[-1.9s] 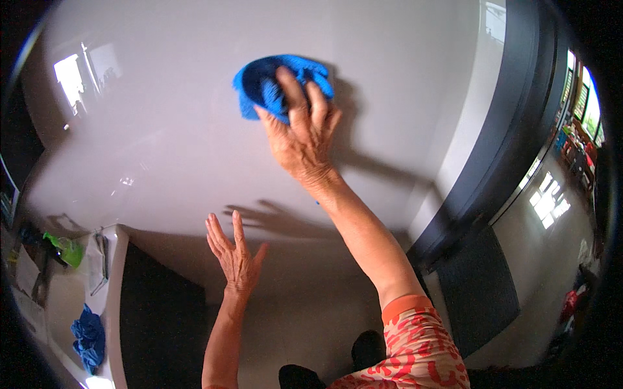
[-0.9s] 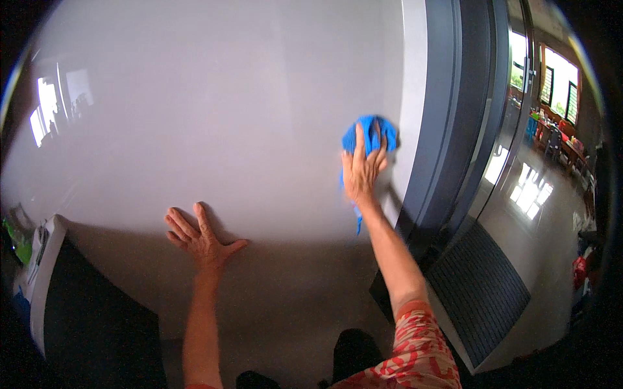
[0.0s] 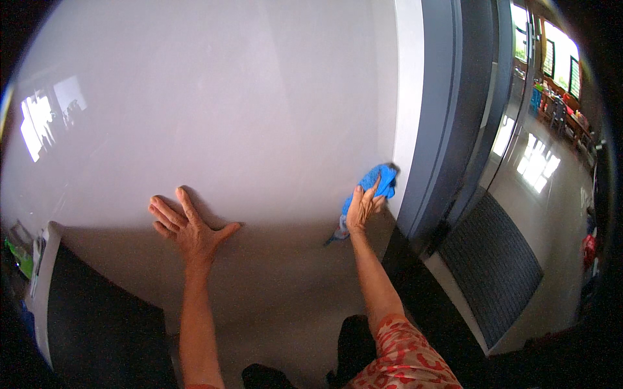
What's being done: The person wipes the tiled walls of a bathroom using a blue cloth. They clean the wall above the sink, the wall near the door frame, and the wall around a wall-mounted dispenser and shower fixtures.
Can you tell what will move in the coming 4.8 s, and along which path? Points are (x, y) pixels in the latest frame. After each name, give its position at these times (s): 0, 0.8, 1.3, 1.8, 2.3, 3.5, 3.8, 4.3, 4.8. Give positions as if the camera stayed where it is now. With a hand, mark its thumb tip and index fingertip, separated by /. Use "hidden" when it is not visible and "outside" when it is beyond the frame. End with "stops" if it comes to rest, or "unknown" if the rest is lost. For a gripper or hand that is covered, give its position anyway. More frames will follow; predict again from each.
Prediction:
blue cleaning cloth with hanging loop: (376, 185) (340, 128) (353, 120) (190, 110) (339, 49) (166, 121) (162, 171) (204, 243) (110, 168)
left hand: (235, 227)/(178, 190) (238, 228)/(180, 189) (243, 225)/(187, 188) (245, 225)/(187, 189) (243, 225)/(186, 189) (209, 266)/(160, 249) (208, 270)/(161, 249) (140, 339)/(116, 336) (123, 344)/(114, 340)
right hand: (358, 185)/(380, 175) (319, 154)/(318, 133) (325, 132)/(345, 108) (187, 149)/(173, 138) (319, 73)/(325, 44) (171, 157)/(154, 155) (168, 200)/(157, 198) (213, 261)/(201, 257) (115, 194)/(105, 191)

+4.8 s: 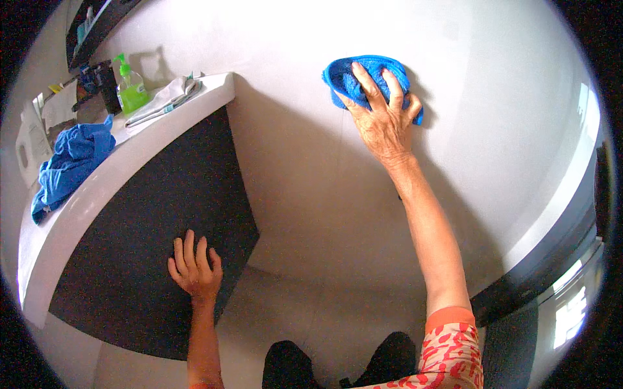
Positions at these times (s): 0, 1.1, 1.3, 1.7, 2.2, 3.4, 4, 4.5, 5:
blue cleaning cloth with hanging loop: (368, 83) (332, 117) (322, 96) (298, 183) (298, 121) (335, 157) (371, 134) (437, 140) (456, 160)
left hand: (207, 248)/(201, 238) (215, 252)/(213, 247) (216, 255)/(213, 249) (215, 255)/(213, 252) (220, 256)/(217, 253) (218, 260)/(213, 256) (253, 259)/(243, 253) (228, 236)/(222, 231) (209, 212)/(208, 211)
right hand: (352, 106)/(343, 96) (325, 144)/(316, 133) (307, 120)/(304, 111) (298, 205)/(292, 193) (294, 147)/(288, 141) (327, 182)/(325, 169) (361, 149)/(354, 137) (420, 158)/(419, 138) (438, 166)/(453, 149)

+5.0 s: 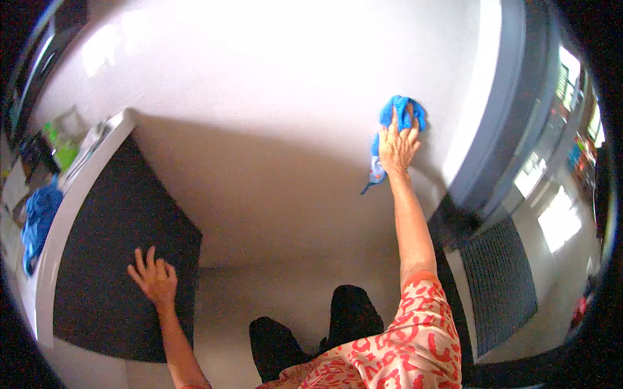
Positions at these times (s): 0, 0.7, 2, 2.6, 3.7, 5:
blue cleaning cloth with hanging loop: (402, 117) (392, 154) (377, 112) (369, 166) (360, 85) (328, 67)
left hand: (162, 263)/(160, 262) (193, 187)/(184, 164) (276, 133)/(252, 88) (277, 133)/(253, 86) (283, 131)/(258, 87) (263, 133)/(241, 99)
right hand: (383, 129)/(396, 107) (381, 150)/(399, 151) (355, 119)/(370, 109) (365, 154)/(376, 165) (339, 99)/(347, 83) (314, 86)/(312, 73)

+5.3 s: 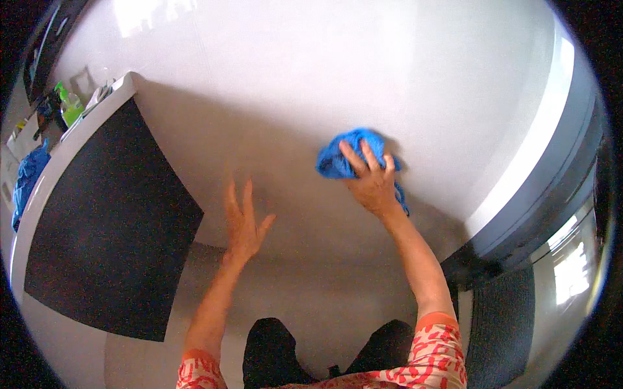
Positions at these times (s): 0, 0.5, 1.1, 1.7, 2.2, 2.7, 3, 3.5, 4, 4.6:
blue cleaning cloth with hanging loop: (354, 154) (334, 151) (270, 129) (303, 165) (252, 34) (229, 154) (247, 134) (432, 103) (435, 62) (266, 80)
left hand: (273, 217)/(251, 183) (283, 296)/(275, 275) (276, 324)/(270, 309) (270, 323)/(264, 313) (269, 321)/(263, 314) (265, 322)/(260, 315) (265, 323)/(260, 317) (269, 320)/(264, 313) (268, 322)/(262, 316) (269, 327)/(264, 319)
right hand: (345, 176)/(341, 165) (336, 176)/(331, 173) (264, 154)/(252, 139) (310, 186)/(296, 178) (243, 59)/(231, 51) (232, 175)/(228, 165) (256, 159)/(252, 152) (421, 120)/(414, 99) (422, 79)/(426, 47) (264, 106)/(264, 95)

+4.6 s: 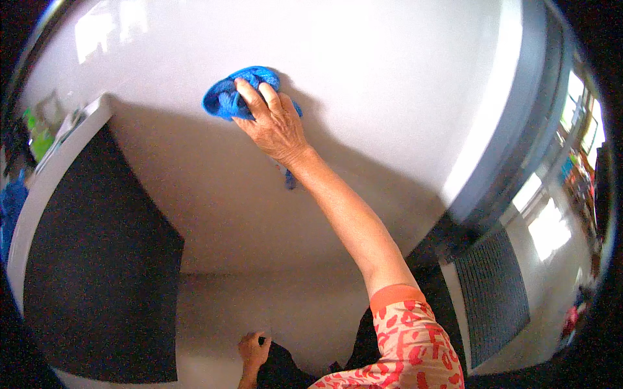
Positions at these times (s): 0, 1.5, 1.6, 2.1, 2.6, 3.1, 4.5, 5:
blue cleaning cloth with hanging loop: (244, 93) (372, 196) (375, 177) (395, 151) (438, 58) (424, 202) outside outside
left hand: (270, 339)/(263, 333) (237, 330)/(231, 321) (241, 330)/(234, 321) (249, 333)/(241, 325) (255, 323)/(251, 312) (287, 341)/(284, 333) (202, 296)/(210, 276) (144, 248)/(154, 249)
right hand: (244, 118)/(244, 108) (372, 183)/(385, 192) (365, 171)/(387, 175) (379, 157)/(402, 143) (422, 76)/(416, 60) (421, 203)/(418, 199) outside outside

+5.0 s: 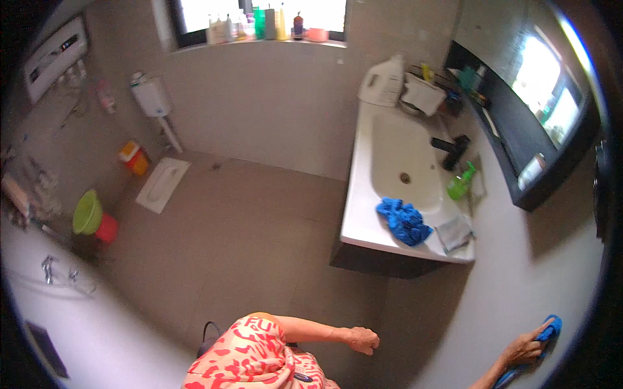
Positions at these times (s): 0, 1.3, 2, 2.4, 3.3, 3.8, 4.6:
blue cleaning cloth with hanging loop: (548, 332) (514, 302) (501, 265) (477, 328) (551, 284) (571, 235) hidden
left hand: (368, 351)/(369, 348) (381, 359)/(383, 356) (379, 333)/(378, 327) (379, 362)/(384, 353) (463, 338)/(478, 323) (502, 323)/(536, 284) (513, 309)/(541, 281)
right hand: (539, 336)/(551, 317) (516, 309)/(520, 306) (500, 273)/(499, 263) (471, 336)/(472, 331) (544, 287)/(548, 274) (563, 241)/(568, 231) unknown

